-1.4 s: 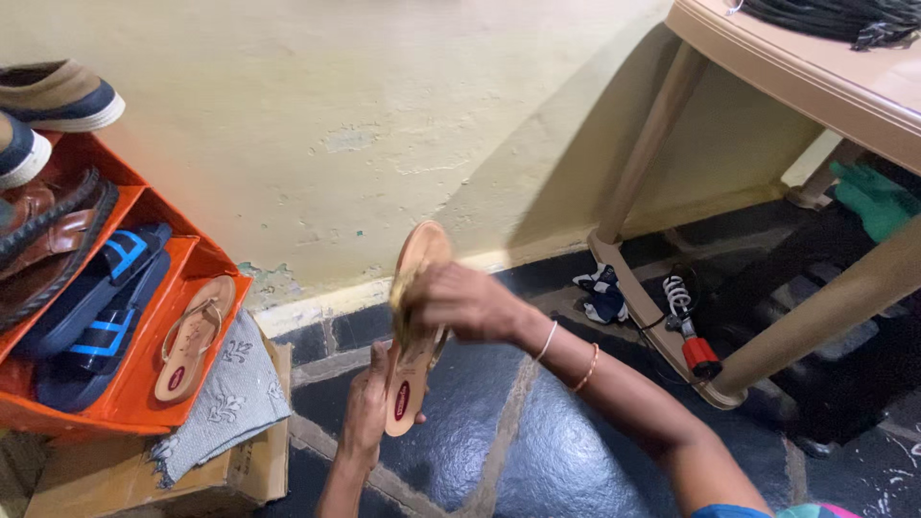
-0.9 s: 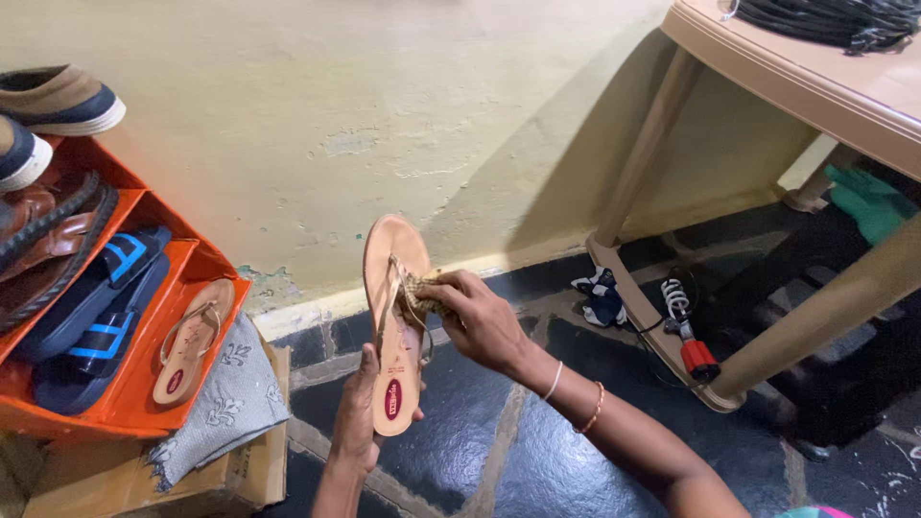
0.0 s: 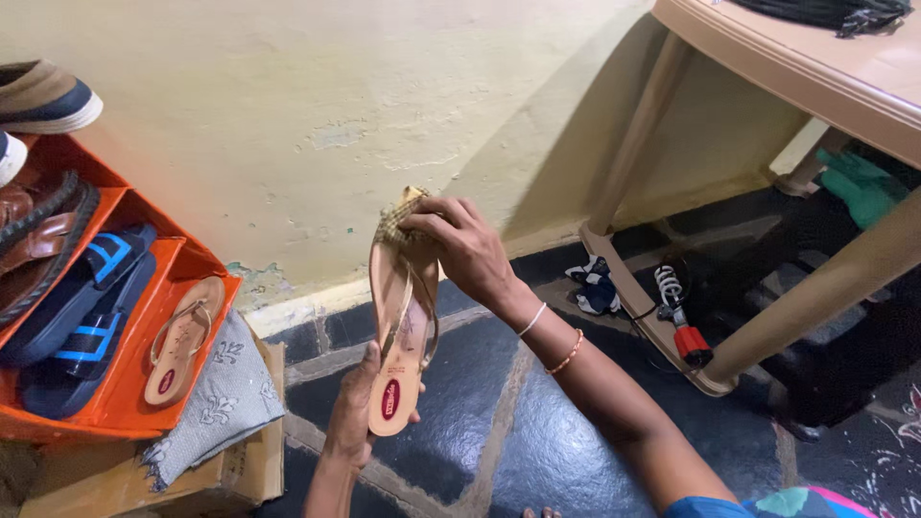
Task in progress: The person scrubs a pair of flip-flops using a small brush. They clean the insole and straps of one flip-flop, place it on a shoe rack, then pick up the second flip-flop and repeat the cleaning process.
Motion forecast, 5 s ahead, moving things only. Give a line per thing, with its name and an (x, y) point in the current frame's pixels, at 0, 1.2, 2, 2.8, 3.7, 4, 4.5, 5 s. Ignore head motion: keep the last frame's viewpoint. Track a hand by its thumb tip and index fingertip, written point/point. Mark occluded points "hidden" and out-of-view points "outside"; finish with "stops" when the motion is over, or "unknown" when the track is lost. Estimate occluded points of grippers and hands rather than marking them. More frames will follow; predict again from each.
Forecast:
small olive-yellow scrubbing cloth: (404, 219) (434, 231) (415, 318) (426, 267) (418, 228) (404, 343) (425, 252) (409, 244)
right hand: (428, 243)/(414, 225) (447, 261)/(439, 248) (432, 319)/(427, 312) (441, 287)/(431, 275) (439, 247)/(427, 236) (420, 351)/(412, 339) (434, 278)/(425, 261) (428, 274)/(418, 268)

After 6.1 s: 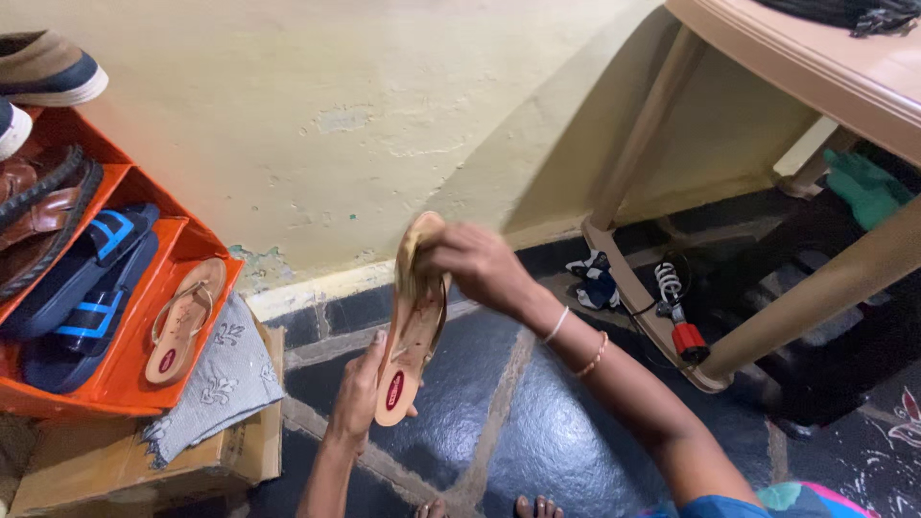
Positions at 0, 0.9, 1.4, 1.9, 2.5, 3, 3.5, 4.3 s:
small olive-yellow scrubbing cloth: (414, 260) (416, 214) (419, 209) (407, 234) (405, 306) (426, 237) (400, 317) (400, 281)
left hand: (375, 336)/(417, 361) (376, 341)/(412, 366) (374, 340)/(395, 350) (369, 342)/(407, 369) (372, 341)/(410, 367) (376, 342)/(409, 371) (378, 342)/(413, 366) (382, 339)/(416, 363)
right hand: (439, 267)/(419, 273) (433, 243)/(420, 210) (440, 231)/(424, 198) (430, 253)/(421, 245) (427, 295)/(414, 302) (446, 253)/(428, 251) (444, 291)/(405, 302) (422, 283)/(385, 288)

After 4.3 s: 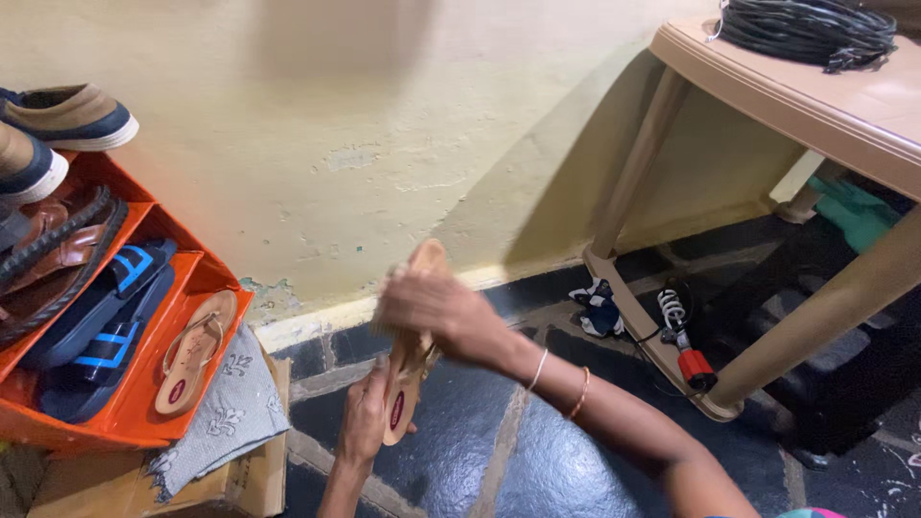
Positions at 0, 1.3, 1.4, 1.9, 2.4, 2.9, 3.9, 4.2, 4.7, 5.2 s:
tan flip-flop with gold straps: (412, 345) (395, 334) (396, 336) (374, 330) (384, 326) (377, 329) (302, 343) (325, 329) (338, 316) (322, 330)
small olive-yellow scrubbing cloth: (393, 301) (418, 317) (419, 328) (418, 337) (389, 316) (377, 306) (348, 408) (352, 398) (344, 340) (386, 401)
left hand: (377, 358)/(411, 381) (360, 358)/(411, 361) (360, 360)/(412, 363) (345, 357)/(391, 352) (367, 367)/(402, 369) (368, 369)/(393, 375) (286, 371)/(333, 344) (308, 369)/(348, 344) (328, 366)/(351, 339) (336, 353)/(362, 346)
right hand: (415, 302)/(378, 307) (440, 337)/(423, 307) (443, 347)/(424, 318) (447, 356)/(425, 328) (397, 350)/(398, 313) (388, 345)/(381, 302) (384, 427)/(341, 400) (379, 415)/(344, 384) (362, 376)/(345, 339) (401, 418)/(390, 397)

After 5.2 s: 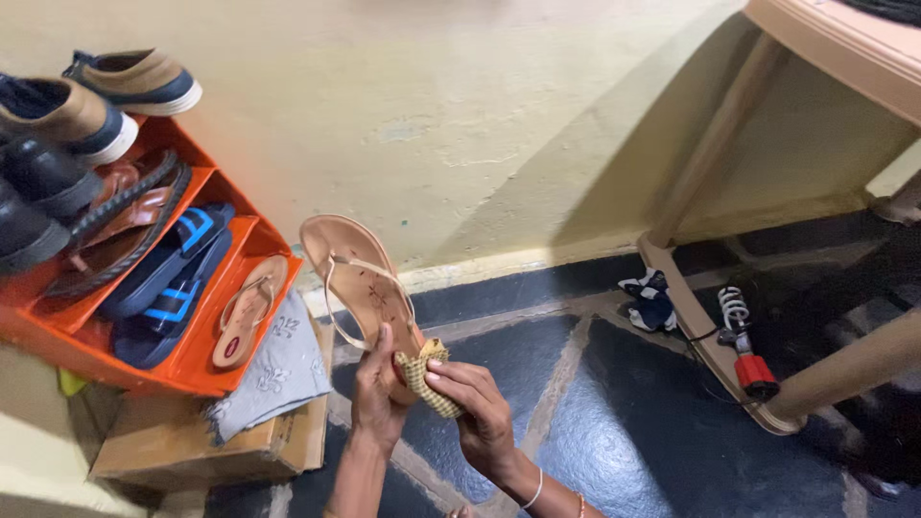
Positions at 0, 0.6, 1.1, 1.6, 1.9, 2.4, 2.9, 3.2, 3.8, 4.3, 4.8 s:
tan flip-flop with gold straps: (368, 302) (450, 326) (413, 307) (443, 326) (387, 311) (438, 302) (443, 307) (440, 313) (380, 299) (361, 302) (375, 318)
small olive-yellow scrubbing cloth: (426, 378) (476, 237) (427, 346) (466, 248) (428, 354) (435, 280) (447, 262) (444, 262) (413, 384) (417, 375) (407, 383)
left hand: (380, 325)/(405, 321) (445, 358)/(459, 356) (414, 337)/(444, 344) (436, 347)/(454, 347) (395, 335)/(407, 314) (448, 370)/(430, 325) (470, 364)/(429, 310) (409, 347)/(426, 317) (328, 329)/(381, 291) (325, 327)/(379, 302) (351, 332)/(409, 322)
right hand: (439, 396)/(430, 375) (495, 255)/(484, 233) (459, 360)/(440, 346) (495, 268)/(467, 246) (455, 372)/(432, 353) (449, 303)/(425, 300) (466, 284)/(441, 277) (455, 289)/(440, 280) (440, 407)/(402, 404) (438, 404)/(406, 396) (431, 423)/(410, 413)

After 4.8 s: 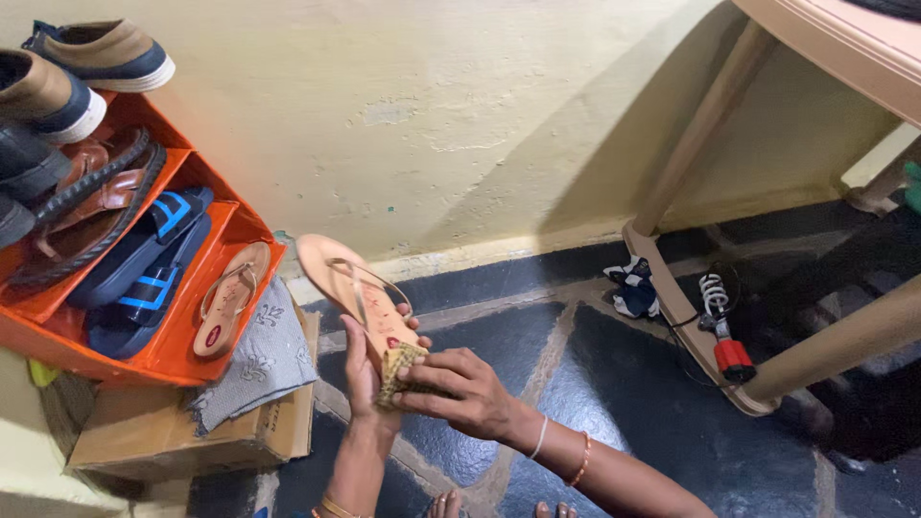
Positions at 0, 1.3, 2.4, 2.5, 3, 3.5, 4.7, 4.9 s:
tan flip-flop with gold straps: (366, 305) (379, 286) (417, 296) (409, 294) (438, 279) (368, 278) (359, 278) (349, 286)
small olive-yellow scrubbing cloth: (399, 371) (408, 362) (406, 274) (399, 291) (431, 249) (392, 335) (390, 345) (391, 379)
left hand: (340, 320)/(400, 309) (353, 315)/(399, 284) (400, 337)/(434, 318) (391, 328)/(424, 313) (414, 329)/(450, 317) (346, 325)/(387, 299) (341, 322)/(380, 298) (333, 318)/(384, 298)
right hand: (424, 411)/(402, 401) (430, 394)/(411, 356) (404, 325)/(412, 274) (407, 329)/(404, 283) (423, 289)/(434, 236) (409, 377)/(393, 332) (404, 386)/(387, 342) (407, 415)/(384, 373)

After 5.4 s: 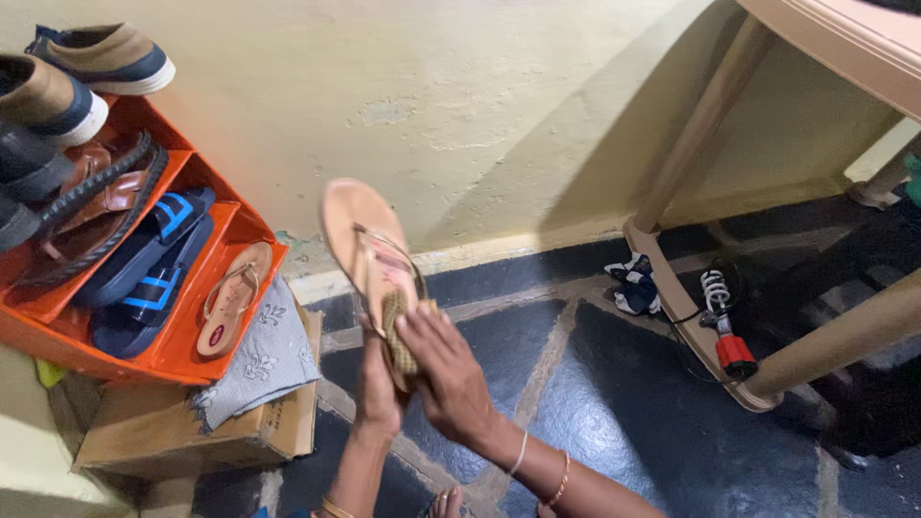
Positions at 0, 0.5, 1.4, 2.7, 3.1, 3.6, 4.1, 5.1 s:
tan flip-flop with gold straps: (378, 276) (384, 283) (386, 283) (346, 282) (384, 294) (434, 307) (447, 313) (473, 328)
small olive-yellow scrubbing cloth: (401, 331) (380, 300) (383, 276) (387, 348) (430, 340) (554, 181) (474, 220) (512, 245)
left hand: (359, 326)/(400, 303) (370, 326)/(401, 302) (376, 323)/(409, 325) (334, 321)/(373, 298) (354, 321)/(408, 306) (396, 330)/(456, 334) (413, 334)/(461, 343) (442, 342)/(476, 367)
right hand: (420, 374)/(403, 329) (391, 327)/(383, 292) (396, 315)/(390, 273) (414, 371)/(387, 347) (448, 351)/(442, 327) (557, 204)/(567, 175) (485, 262)/(474, 242) (520, 265)/(529, 227)

